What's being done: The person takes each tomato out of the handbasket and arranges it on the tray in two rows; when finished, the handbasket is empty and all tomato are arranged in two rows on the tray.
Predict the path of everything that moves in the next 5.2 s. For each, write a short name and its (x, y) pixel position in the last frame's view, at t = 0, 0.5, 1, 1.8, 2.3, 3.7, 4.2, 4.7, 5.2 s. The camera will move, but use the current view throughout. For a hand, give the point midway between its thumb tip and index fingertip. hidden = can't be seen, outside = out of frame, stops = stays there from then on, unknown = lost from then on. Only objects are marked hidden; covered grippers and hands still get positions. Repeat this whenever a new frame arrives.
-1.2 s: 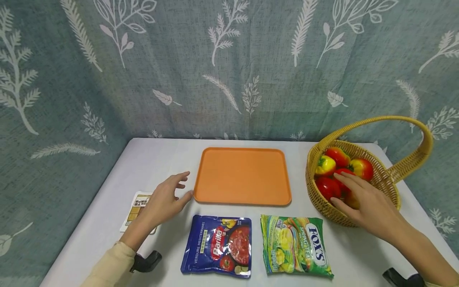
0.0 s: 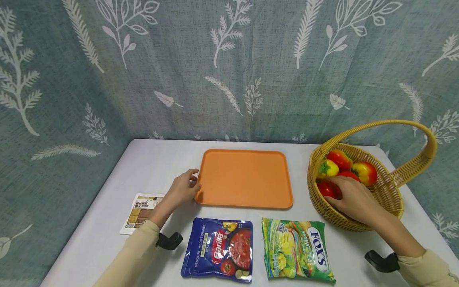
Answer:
red tomato: (329, 191) (330, 192) (332, 191) (326, 183) (306, 180) (255, 178) (237, 181) (222, 185) (215, 187)
right hand: (317, 188) (314, 191) (321, 189) (314, 185) (294, 180) (244, 179) (226, 183) (211, 184) (204, 187)

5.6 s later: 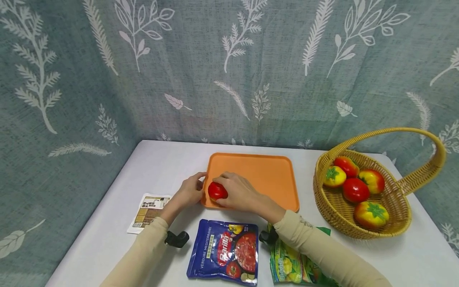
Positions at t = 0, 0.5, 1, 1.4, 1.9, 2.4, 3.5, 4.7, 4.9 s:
yellow-red tomato with green top: (372, 215) (372, 215) (372, 215) (372, 215) (372, 215) hidden (372, 211) (367, 198) (355, 196)
right hand: (209, 190) (210, 188) (226, 187) (248, 188) (278, 193) (316, 194) (356, 207) (353, 197) (343, 197)

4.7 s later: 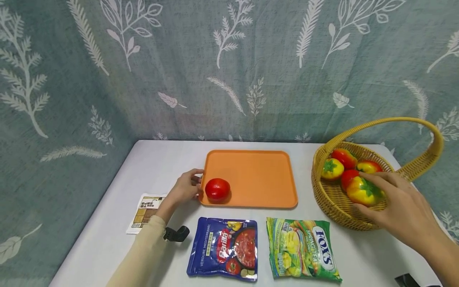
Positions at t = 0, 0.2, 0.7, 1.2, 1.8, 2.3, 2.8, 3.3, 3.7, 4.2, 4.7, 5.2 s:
yellow-red tomato with green top: (364, 191) (352, 189) (329, 188) (311, 185) (291, 181) (278, 184) (267, 185) (259, 184) (255, 184) (250, 189) stops
right hand: (351, 190) (340, 191) (315, 189) (298, 184) (280, 181) (266, 184) (255, 184) (248, 183) (244, 183) (239, 188) stops

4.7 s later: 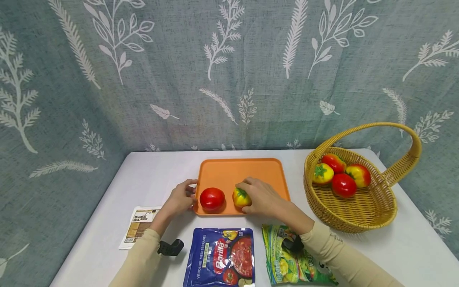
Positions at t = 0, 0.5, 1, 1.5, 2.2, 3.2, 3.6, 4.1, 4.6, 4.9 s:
right hand: (233, 198) (234, 195) (239, 196) (249, 199) (271, 196) (302, 183) (313, 177) (319, 168) (313, 170) (311, 172)

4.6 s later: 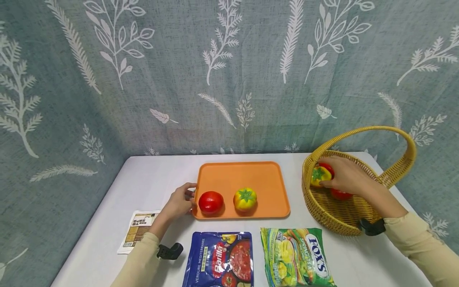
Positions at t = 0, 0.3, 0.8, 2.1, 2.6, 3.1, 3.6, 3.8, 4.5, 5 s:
yellow-red tomato with green top: (321, 176) (320, 176) (318, 179) (328, 176) (332, 180) (333, 182) (330, 183) (328, 183) (312, 187) (298, 189)
right hand: (311, 172) (308, 175) (306, 181) (317, 174) (321, 179) (322, 181) (321, 183) (319, 183) (301, 186) (288, 188)

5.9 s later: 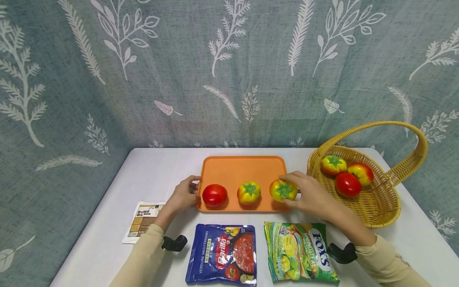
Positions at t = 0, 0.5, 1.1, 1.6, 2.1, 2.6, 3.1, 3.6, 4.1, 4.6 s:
right hand: (274, 189) (271, 190) (272, 191) (276, 193) (285, 195) (302, 192) (318, 186) (325, 179) (327, 172) (327, 166)

